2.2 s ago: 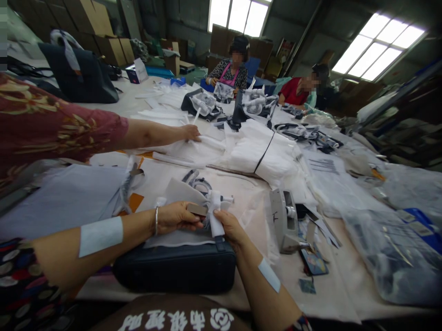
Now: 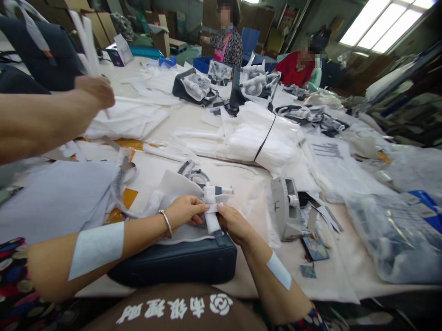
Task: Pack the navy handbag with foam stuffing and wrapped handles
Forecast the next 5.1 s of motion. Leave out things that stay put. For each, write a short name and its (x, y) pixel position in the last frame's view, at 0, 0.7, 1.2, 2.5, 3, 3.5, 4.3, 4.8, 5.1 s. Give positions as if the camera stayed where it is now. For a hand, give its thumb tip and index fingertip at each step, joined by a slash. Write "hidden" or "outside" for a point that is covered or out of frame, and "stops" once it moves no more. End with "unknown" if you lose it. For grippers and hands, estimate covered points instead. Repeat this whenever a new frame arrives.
navy handbag: (175, 253) (176, 257) (182, 259) (186, 255) (190, 253) (190, 248) (181, 253) (182, 256) (183, 259)
small white cardboard strip: (211, 209) (210, 211) (208, 216) (204, 215) (205, 217) (207, 217) (206, 218) (207, 218) (208, 221)
piece of clear tape: hidden hidden hidden hidden hidden hidden (318, 229) (313, 247) (291, 253)
left hand: (213, 207)/(202, 212) (218, 206)/(212, 209) unknown
right hand: (218, 205)/(208, 211) (212, 208)/(211, 209) (211, 212)/(211, 211) (215, 216)/(211, 212) (215, 212)/(210, 212) (261, 217)/(255, 213) (319, 230)/(318, 232) (315, 243)/(316, 249) (293, 248)/(296, 254)

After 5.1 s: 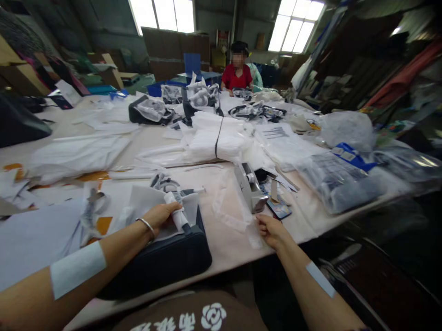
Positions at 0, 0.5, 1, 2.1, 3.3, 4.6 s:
navy handbag: (160, 253) (159, 248) (160, 246) (164, 244) (164, 249) (161, 250)
piece of clear tape: (254, 217) (184, 197) (179, 204) (180, 207) hidden hidden
piece of clear tape: hidden hidden hidden hidden (261, 191) (181, 202)
right hand: (254, 212)/(259, 216) (186, 202)/(188, 203) (182, 206)/(183, 204) (182, 205)/(184, 201) (262, 189)/(262, 193) (186, 203)/(185, 206)

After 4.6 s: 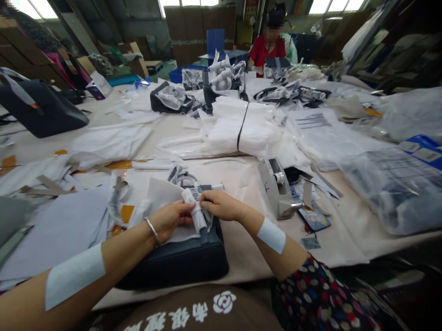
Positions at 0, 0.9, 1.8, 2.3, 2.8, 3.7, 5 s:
navy handbag: (176, 255) (178, 251) (173, 257) (166, 267) (170, 264) (169, 266) hidden
left hand: (197, 205)/(200, 204) (200, 205)/(200, 206) (201, 205)/(196, 210) (184, 208)/(183, 212) (190, 216)/(190, 219) (188, 212)/(185, 220) (160, 185)/(159, 187)
right hand: (204, 204)/(202, 208) (208, 201)/(202, 194) (202, 206)/(201, 213) (196, 212)/(192, 213) (190, 209)/(191, 212) (183, 218)/(191, 205) unknown

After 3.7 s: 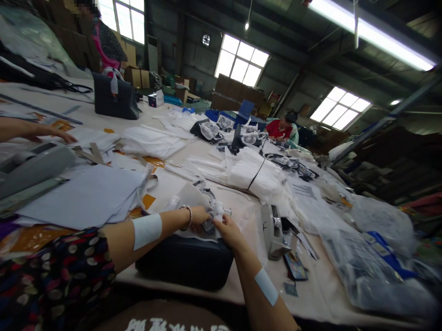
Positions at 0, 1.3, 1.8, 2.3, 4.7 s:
navy handbag: (185, 256) hidden hidden (177, 252) (188, 218)
navy strap in translucent sleeve: hidden (196, 182) (173, 170) (155, 213) (162, 216)
left hand: (213, 217)/(208, 223) (190, 189)/(186, 190) (174, 173)/(175, 172) (144, 220)/(146, 227) (145, 233)/(149, 234)

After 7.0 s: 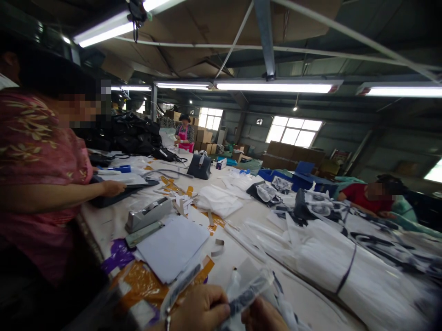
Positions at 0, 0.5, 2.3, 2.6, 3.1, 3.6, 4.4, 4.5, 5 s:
navy strap in translucent sleeve: (247, 294) outside outside outside outside outside outside outside outside
left hand: (232, 314)/(227, 322) outside outside outside outside unknown
right hand: (255, 295)/(246, 306) (256, 307)/outside outside outside outside outside outside outside outside

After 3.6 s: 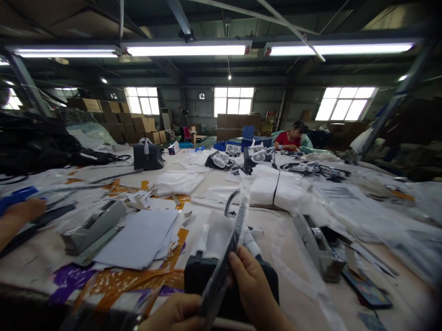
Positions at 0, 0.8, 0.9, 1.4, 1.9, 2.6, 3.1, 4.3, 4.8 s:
navy strap in translucent sleeve: (230, 250) (250, 248) (252, 249) (236, 251) (239, 248) (234, 262) (226, 255) (225, 292) (223, 291)
right hand: (229, 253)/(223, 264) (250, 245)/(246, 252) (251, 243)/(247, 250) (229, 266)/(227, 275) (246, 232)/(246, 238) (236, 252)/(237, 260) (243, 271)/(233, 255) (221, 309)/(216, 322) unknown

